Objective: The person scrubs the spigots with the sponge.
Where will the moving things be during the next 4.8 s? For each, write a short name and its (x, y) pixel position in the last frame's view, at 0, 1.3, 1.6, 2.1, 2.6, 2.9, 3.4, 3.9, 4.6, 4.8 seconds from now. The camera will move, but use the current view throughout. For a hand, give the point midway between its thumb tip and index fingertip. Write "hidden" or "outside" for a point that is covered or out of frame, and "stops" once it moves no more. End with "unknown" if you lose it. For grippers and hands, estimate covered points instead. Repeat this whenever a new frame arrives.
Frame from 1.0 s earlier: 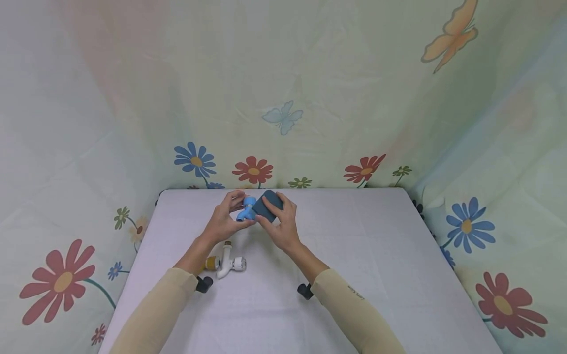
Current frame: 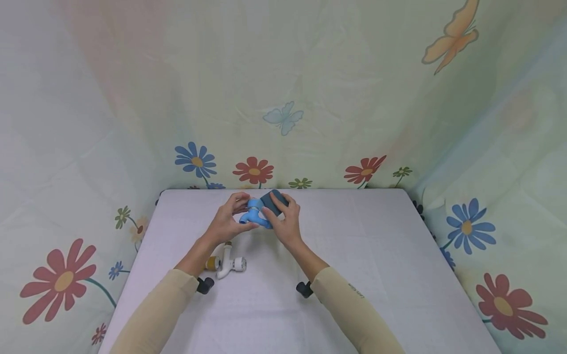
blue sponge: (274, 203) (269, 210) (269, 211) (271, 211) (273, 211) (274, 212) (274, 210) (271, 207) (260, 208) (262, 206)
right hand: (279, 201) (274, 210) (274, 210) (276, 209) (277, 209) (280, 210) (283, 207) (280, 204) (266, 211) (267, 211)

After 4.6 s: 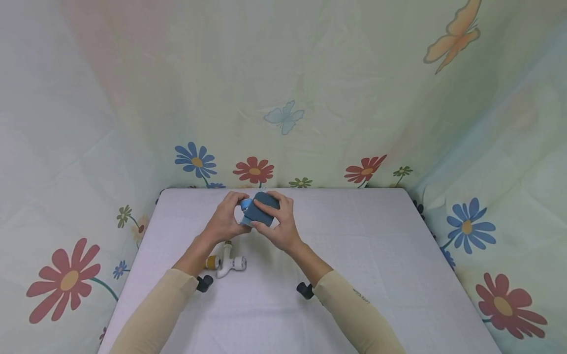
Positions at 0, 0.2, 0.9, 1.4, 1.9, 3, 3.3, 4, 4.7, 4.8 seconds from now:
blue sponge: (260, 208) (262, 206) (268, 205) (271, 203) (274, 203) (260, 204) (260, 204) (264, 203) (268, 201) (268, 200)
right hand: (266, 211) (268, 211) (274, 206) (276, 204) (279, 202) (267, 211) (266, 210) (270, 207) (273, 204) (273, 204)

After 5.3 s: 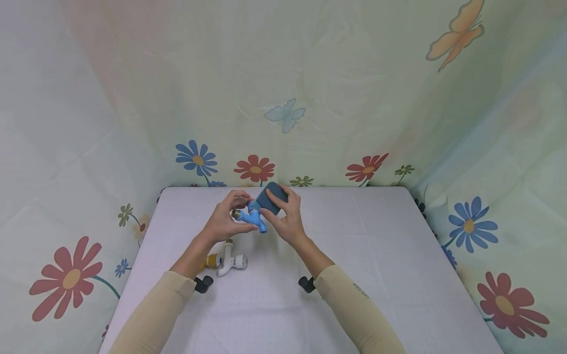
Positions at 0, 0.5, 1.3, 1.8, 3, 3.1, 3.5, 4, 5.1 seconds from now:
blue sponge: (271, 198) (272, 197) (260, 204) (264, 204) (274, 197) (276, 195) (271, 197) (267, 199) (274, 195)
blue spigot: (253, 216) (253, 217) (258, 228) (254, 222) (253, 215) stops

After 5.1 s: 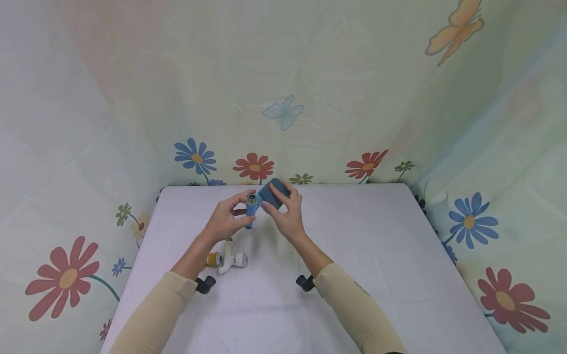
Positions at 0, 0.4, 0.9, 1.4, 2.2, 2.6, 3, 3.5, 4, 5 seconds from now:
blue sponge: (273, 193) (274, 193) (275, 193) (270, 194) (265, 197) (268, 195) (271, 194) (263, 200) stops
blue spigot: (251, 209) (246, 202) (248, 200) (241, 198) (241, 201) (242, 204) (242, 204) (235, 202) (238, 204) (241, 208)
left hand: (266, 212) (264, 200) (262, 197) (252, 190) (253, 195) (255, 196) (254, 197) (248, 195) (250, 196) (254, 201)
right hand: (279, 194) (280, 193) (281, 194) (282, 192) (273, 198) (276, 195) (279, 194) (272, 203) (269, 203) (274, 197)

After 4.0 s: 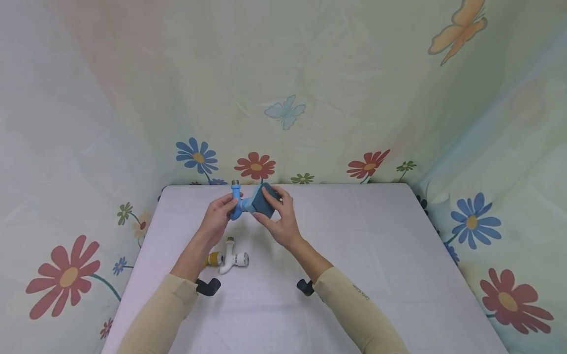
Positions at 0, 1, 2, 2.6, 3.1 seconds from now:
blue sponge: (264, 200) (266, 198) (281, 203) (285, 218) (286, 224)
blue spigot: (239, 204) (242, 207) (258, 247) (260, 259) (259, 259)
left hand: (251, 196) (256, 201) (270, 230) (274, 242) (272, 243)
right hand: (270, 202) (275, 197) (291, 201) (296, 216) (298, 221)

